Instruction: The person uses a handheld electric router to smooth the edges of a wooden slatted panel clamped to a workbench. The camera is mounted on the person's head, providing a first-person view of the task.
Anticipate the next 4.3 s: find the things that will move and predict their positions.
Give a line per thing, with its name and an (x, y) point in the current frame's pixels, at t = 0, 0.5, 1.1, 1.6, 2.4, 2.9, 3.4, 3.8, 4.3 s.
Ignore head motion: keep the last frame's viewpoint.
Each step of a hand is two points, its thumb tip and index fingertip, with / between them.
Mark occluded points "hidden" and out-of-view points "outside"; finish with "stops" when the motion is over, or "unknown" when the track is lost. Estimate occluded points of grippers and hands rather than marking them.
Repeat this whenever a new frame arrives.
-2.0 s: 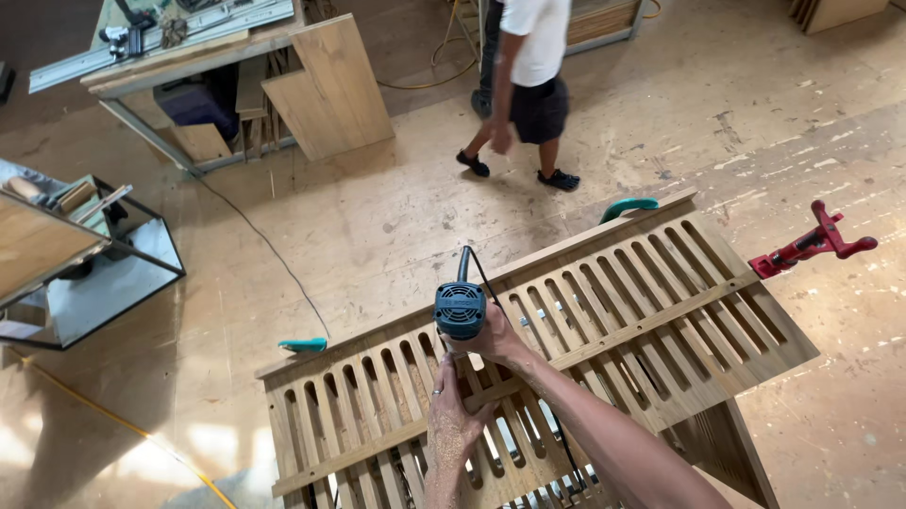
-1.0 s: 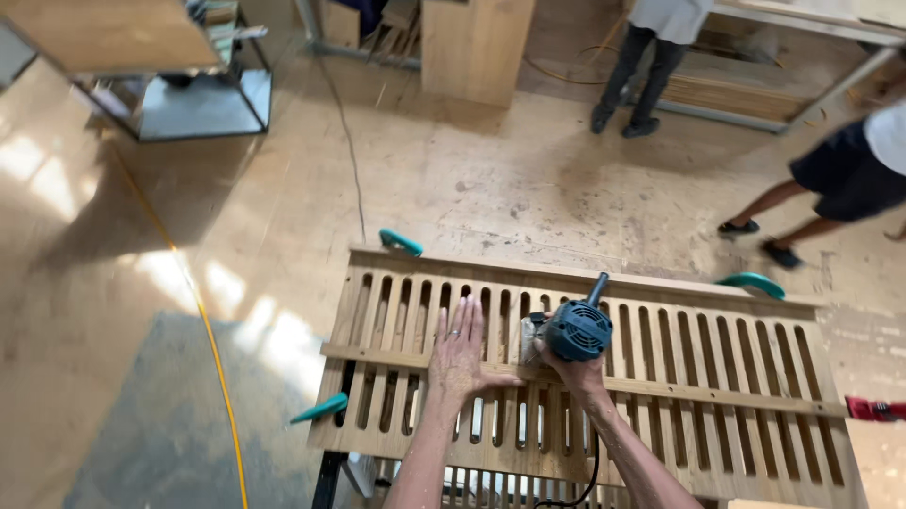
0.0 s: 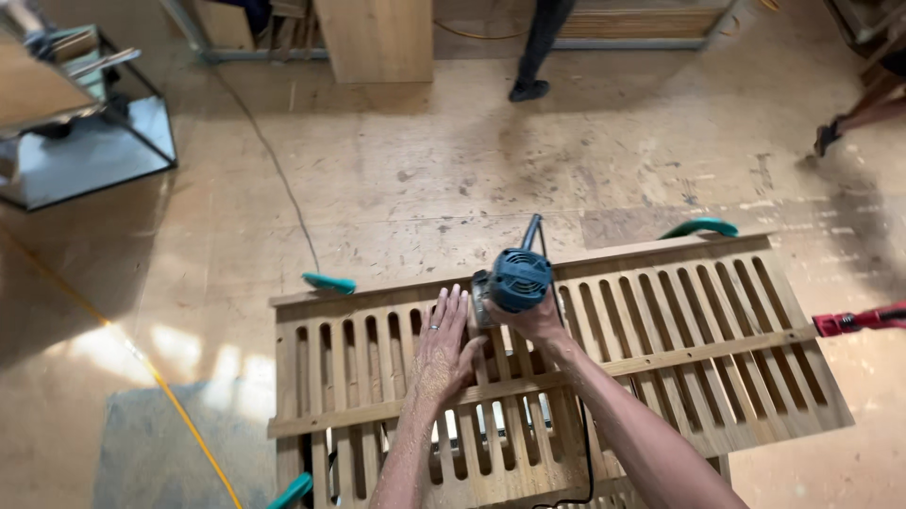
blue handheld electric router: (515, 284) (505, 292) (516, 327) (514, 307) (507, 269) (499, 246) (482, 263) (487, 270) (492, 305)
left hand: (485, 339)/(467, 293) (480, 337)/(476, 301) (491, 367)/(485, 327) (499, 369)/(490, 333) (503, 351)/(490, 316) (489, 333)/(474, 304) (477, 344)/(468, 319) (479, 353)/(466, 321) (476, 364)/(466, 326)
right hand: (472, 305)/(501, 277) (482, 315)/(505, 291) (495, 344)/(514, 317) (488, 332)/(509, 300) (485, 289)/(503, 268) (460, 263)/(478, 252) (456, 283)/(476, 267) (461, 292)/(480, 273) (465, 328)/(486, 305)

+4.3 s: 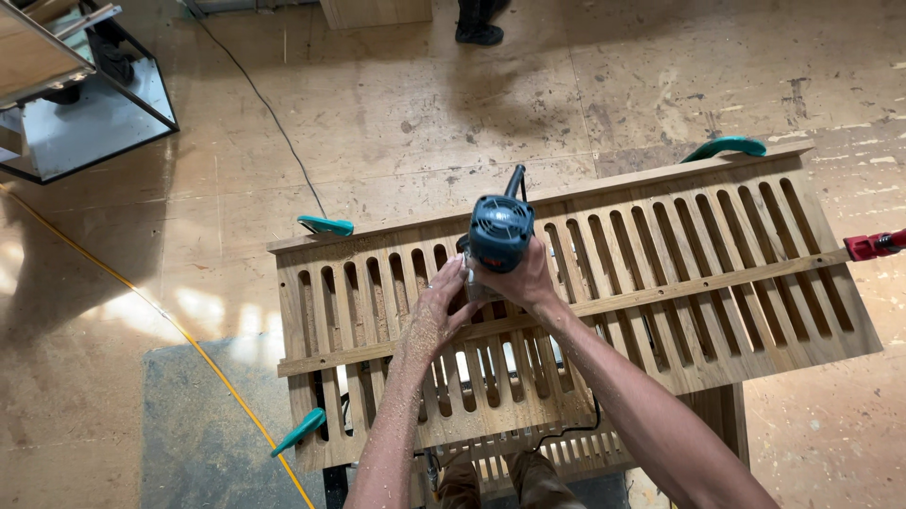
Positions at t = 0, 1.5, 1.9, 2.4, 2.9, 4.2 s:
blue handheld electric router: (497, 240) (507, 257) (509, 247) (506, 237) (511, 244) (515, 257)
left hand: (482, 300)/(471, 264) (474, 308)/(470, 262) (475, 296)/(467, 253) (471, 284)/(464, 244) (468, 297)/(466, 252) (398, 283)/(393, 251)
right hand: (469, 264)/(491, 241) (467, 274)/(512, 234) (465, 261)/(516, 228) (441, 250)/(501, 222) (455, 265)/(511, 228) (481, 276)/(503, 242)

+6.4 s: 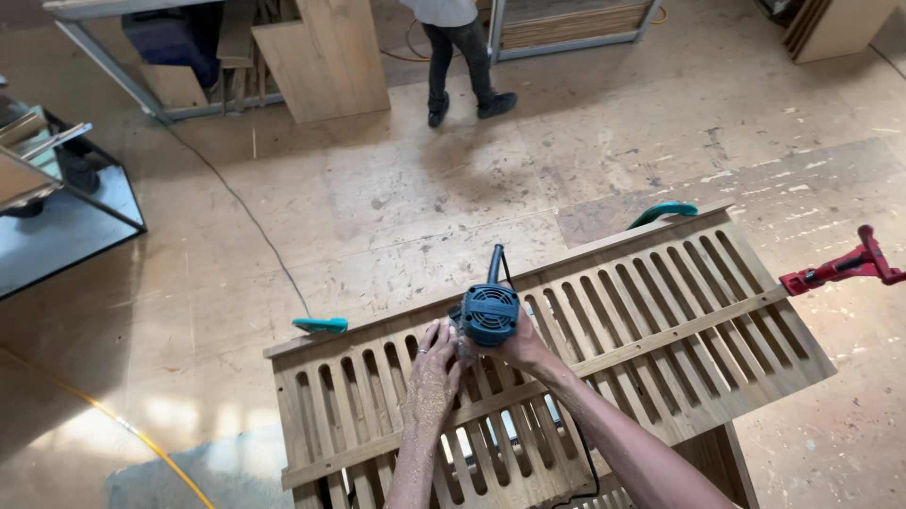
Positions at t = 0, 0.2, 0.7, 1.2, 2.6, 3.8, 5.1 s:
blue handheld electric router: (487, 317) (497, 335) (484, 310) (497, 342) (506, 347) (494, 331) (508, 357)
left hand: (460, 363)/(460, 331) (465, 381)/(460, 346) (504, 402)/(460, 333) (503, 418)/(469, 369) (498, 410)/(473, 372) (505, 406)/(454, 346) (504, 408)/(467, 358)
right hand: outside/(542, 490) (532, 497)/(540, 455) (478, 378)/(490, 338) (468, 372)/(481, 324) (484, 376)/(498, 331) (468, 361)/(479, 318) (487, 389)/(496, 334)

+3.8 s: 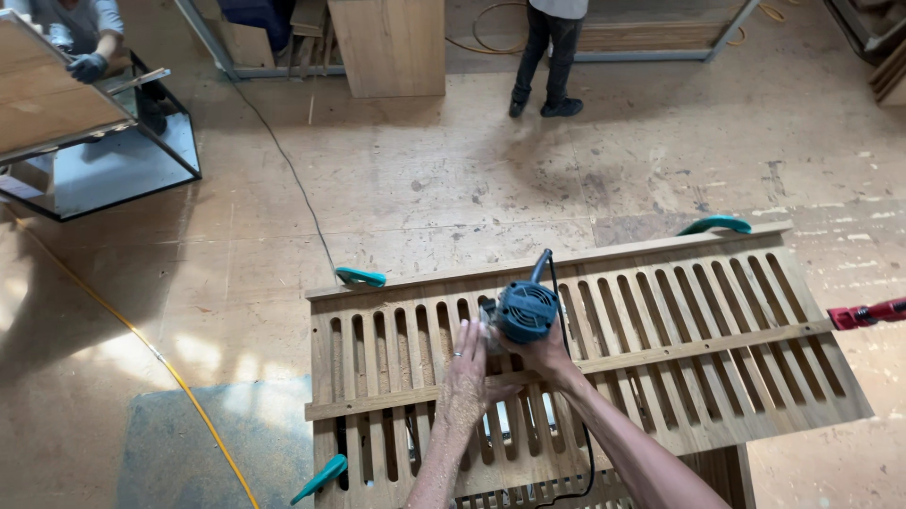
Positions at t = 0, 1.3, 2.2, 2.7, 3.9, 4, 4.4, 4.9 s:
blue handheld electric router: (522, 314) (533, 340) (500, 287) (503, 290) (542, 317) (542, 313) (534, 320) (535, 316)
left hand: (521, 389)/(481, 322) (520, 389)/(492, 335) (478, 333)/(478, 317) (519, 369)/(490, 315) (525, 381)/(501, 349) (524, 382)/(498, 347) (501, 358)/(487, 346) (450, 341)/(422, 323)
right hand: (494, 336)/(510, 299) (508, 366)/(524, 317) (500, 308)/(529, 276) (500, 313)/(524, 281) (496, 343)/(518, 311) (500, 343)/(520, 312) (473, 340)/(512, 305) (481, 330)/(510, 299)

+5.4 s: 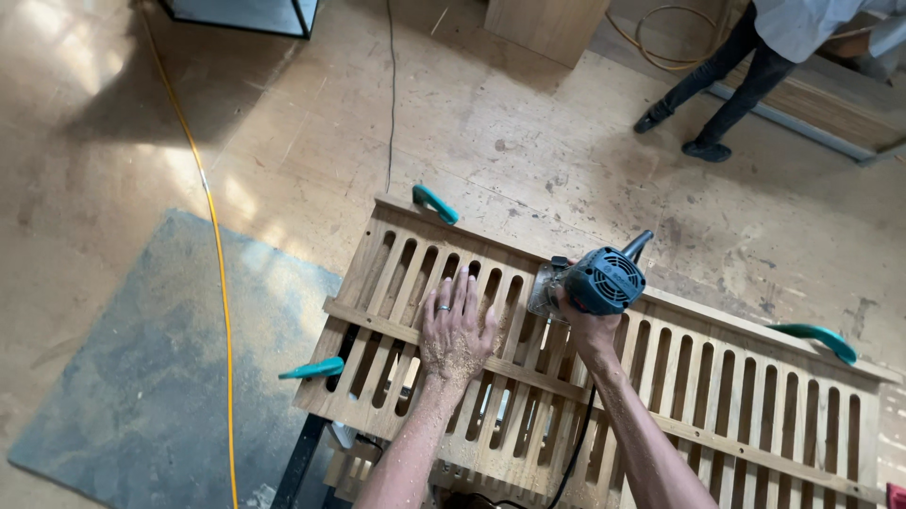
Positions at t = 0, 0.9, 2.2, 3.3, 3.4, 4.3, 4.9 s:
blue handheld electric router: (596, 284) (565, 303) (584, 271) (566, 249) (563, 248) (563, 266) (548, 304)
left hand: (488, 310)/(472, 278) (515, 348)/(501, 288) (545, 346)/(548, 304) (524, 325)/(525, 293) (523, 325)/(523, 292) (519, 337)/(519, 295) (507, 348)/(516, 307)
right hand: (544, 283)/(582, 269) (537, 318)/(561, 284) (550, 287)/(582, 263) (531, 263)/(561, 246) (531, 264)/(559, 246) (522, 286)/(561, 264) (503, 317)/(542, 300)

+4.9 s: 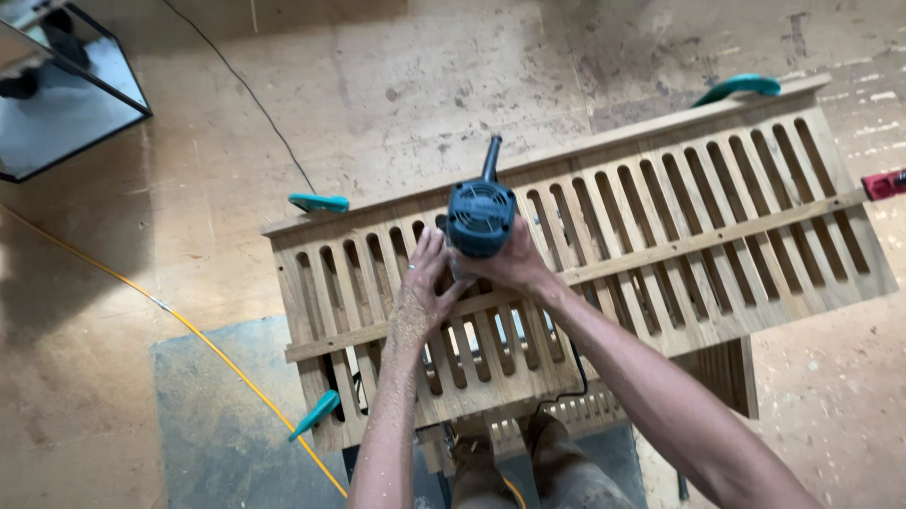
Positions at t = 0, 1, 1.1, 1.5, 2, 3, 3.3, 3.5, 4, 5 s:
blue handheld electric router: (478, 223) (499, 213) (502, 211) (498, 218) (499, 211) (498, 204) (494, 191) (493, 191) (487, 192) (496, 230)
left hand: (471, 284)/(456, 244) (475, 272)/(456, 232) (472, 271)/(456, 231) (472, 276)/(454, 236) (463, 272)/(451, 237) (468, 261)/(453, 233) (466, 245)/(449, 218) (467, 243)/(447, 218) (464, 247)/(448, 220) (498, 305)/(464, 251)
right hand: (444, 262)/(469, 223) (456, 244)/(496, 202) (450, 237)/(500, 194) (445, 245)/(491, 204) (453, 238)/(492, 201) (452, 227)/(490, 195) (450, 212)/(476, 188) (452, 212)/(483, 187) (437, 215)/(473, 187) (448, 258)/(480, 215)

